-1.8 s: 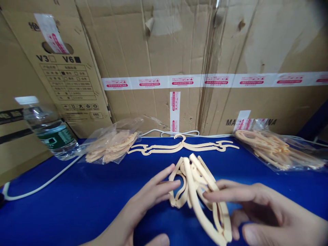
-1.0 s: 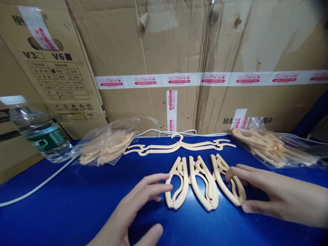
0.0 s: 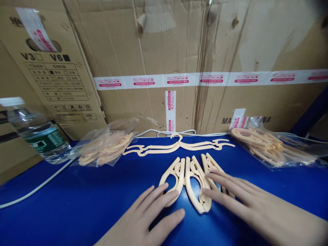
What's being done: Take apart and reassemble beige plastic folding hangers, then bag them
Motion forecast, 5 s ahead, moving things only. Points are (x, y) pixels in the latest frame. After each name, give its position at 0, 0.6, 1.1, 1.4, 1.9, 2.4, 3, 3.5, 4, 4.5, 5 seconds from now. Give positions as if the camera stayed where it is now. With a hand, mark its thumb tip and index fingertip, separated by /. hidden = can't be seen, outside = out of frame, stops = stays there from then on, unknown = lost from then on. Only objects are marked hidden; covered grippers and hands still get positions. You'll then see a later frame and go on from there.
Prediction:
beige folding hanger: (173, 180) (168, 176) (167, 176) (167, 175) (168, 175) (168, 176) (168, 176) (167, 179) stops
beige folding hanger: (197, 184) (191, 179) stops
beige folding hanger: (215, 174) (211, 171) (212, 170) (212, 172) (211, 172) (213, 174) (214, 173) (215, 176) (216, 177) (216, 181) (216, 181)
left hand: (168, 234)/(184, 214) (164, 232)/(182, 215) (163, 231)/(183, 215) (161, 236)/(181, 216) (161, 233)/(180, 213) (167, 241)/(177, 203) (167, 244)/(178, 203) (161, 232)/(176, 200) (155, 208)/(166, 190) (155, 208)/(167, 194) (154, 211)/(167, 197)
right hand: outside/(210, 191) outside/(194, 197) outside/(206, 191) (226, 241)/(206, 197) outside/(209, 189) (227, 227)/(208, 184) (226, 227)/(206, 185) (226, 221)/(209, 184) (226, 192)/(224, 197) (228, 172)/(232, 181) (210, 147)/(205, 147)

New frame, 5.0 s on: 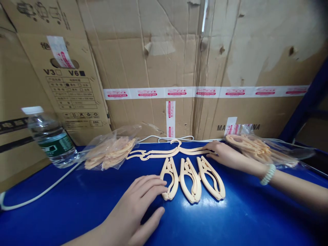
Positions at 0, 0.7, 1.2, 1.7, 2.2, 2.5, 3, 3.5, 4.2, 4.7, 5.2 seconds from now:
beige folding hanger: (179, 150) (196, 139) (186, 159) (184, 166) (188, 172) (185, 170) (188, 180) (186, 205) (186, 201) (189, 199) (190, 195)
left hand: (158, 207)/(170, 195) (152, 181)/(155, 166) (157, 185)/(156, 160) (156, 180)/(158, 178) (155, 178)/(155, 178) (153, 177)/(153, 176) (156, 180)/(156, 181) (168, 203)/(170, 189) (166, 220)/(170, 194) (171, 241)/(174, 186) (168, 208)/(180, 185)
right hand: (207, 152)/(202, 152) (226, 156)/(231, 159) (225, 174)/(220, 172) (228, 177)/(217, 172) (241, 171)/(223, 167) (230, 171)/(219, 159) (225, 171)/(214, 162) (218, 207)/(211, 204) (224, 245)/(200, 206) (227, 244)/(202, 209) (225, 235)/(203, 204)

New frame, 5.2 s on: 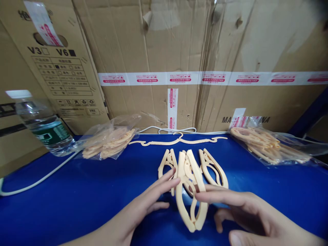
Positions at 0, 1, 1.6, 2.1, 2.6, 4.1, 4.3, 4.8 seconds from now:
beige folding hanger: (168, 166) (168, 166) (168, 166) (170, 167) (165, 162) (161, 164) stops
beige folding hanger: (192, 175) (192, 175) (192, 175) (194, 173) (185, 166) (182, 166) stops
beige folding hanger: (214, 169) (214, 169) (214, 169) (216, 170) (205, 163) (202, 162) stops
beige folding hanger: (191, 190) (234, 157) (236, 171) (243, 168) (234, 163) (223, 164) stops
beige folding hanger: (179, 140) (179, 140) (179, 140) (179, 140) (179, 140) (181, 140) (181, 139) (192, 131)
left hand: (166, 202)/(180, 178) (156, 188)/(170, 168) (163, 218)/(174, 177) (193, 234)/(195, 182) (185, 215)/(189, 174) (154, 168)/(162, 165) (154, 167)/(162, 163) (142, 157)/(140, 143)
right hand: (228, 233)/(204, 198) (240, 157)/(231, 161) (241, 175)/(235, 168) (219, 215)/(201, 167) (200, 201)/(188, 160) (208, 142)/(206, 145) (210, 140)/(210, 144) (231, 141)/(229, 142)

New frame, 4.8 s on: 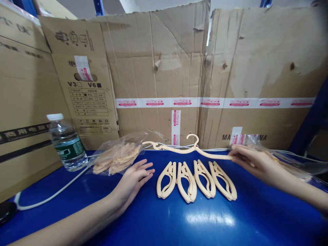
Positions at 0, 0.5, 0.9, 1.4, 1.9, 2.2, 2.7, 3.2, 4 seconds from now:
beige folding hanger: (195, 148) (192, 160) (187, 163) (190, 167) (193, 171) (199, 219) (193, 213) (197, 207) (206, 217)
left hand: (150, 172)/(147, 159) (166, 181)/(158, 156) (159, 172)/(161, 163) (164, 177)/(163, 169) (168, 183)/(164, 179) (172, 191)/(168, 181) (176, 196)/(169, 179) (180, 228)/(186, 203) outside/(189, 207)
right hand: (230, 159)/(230, 159) (233, 176)/(228, 170) (233, 184)/(221, 176) (246, 187)/(223, 174) (234, 180)/(225, 168) (225, 189)/(219, 179) (229, 245)/(209, 218) outside/(207, 210) (234, 241)/(213, 221)

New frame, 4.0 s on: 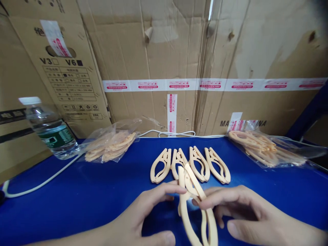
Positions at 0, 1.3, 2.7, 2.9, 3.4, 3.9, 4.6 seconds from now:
beige folding hanger: (161, 166) (162, 165) (155, 146) stops
beige folding hanger: (179, 163) (182, 167) (169, 145) stops
beige folding hanger: (217, 165) (219, 164) (198, 146) stops
beige folding hanger: (197, 205) (241, 166) (217, 148) stops
clear plastic bag: (114, 137) (114, 137) (108, 136) (154, 151) (186, 187) (186, 182) (185, 184)
left hand: (172, 240)/(181, 193) (183, 232)/(188, 185) (131, 141)/(134, 142) (154, 172)/(157, 177) (172, 220)/(168, 226) (165, 197)/(157, 217) (165, 197)/(179, 197)
right hand: (225, 224)/(205, 206) (219, 197)/(205, 164) (208, 172)/(198, 159) (216, 157)/(207, 153) (208, 188)/(201, 170) (215, 183)/(205, 185) (212, 176)/(208, 170)

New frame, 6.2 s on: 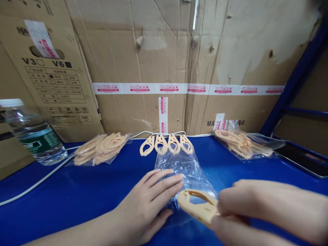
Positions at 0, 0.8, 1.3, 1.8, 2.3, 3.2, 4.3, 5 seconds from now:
beige folding hanger: (174, 144) (174, 144) (174, 144) (174, 144) (174, 144) (173, 145) hidden (186, 169)
beige folding hanger: (187, 144) (187, 144) (189, 144) (204, 140) (203, 227) (165, 167) stops
beige folding hanger: hidden (185, 160) (190, 170) stops
clear plastic bag: (183, 183) (180, 187) (185, 194) (187, 196) (183, 194) (186, 198) (183, 192) (186, 196)
left hand: (166, 205)/(184, 186) (167, 204)/(183, 191) (162, 198)/(177, 193) (159, 199)/(179, 189) (157, 197)/(179, 186) (158, 203)/(181, 190) (160, 198)/(179, 185) (161, 203)/(181, 188)

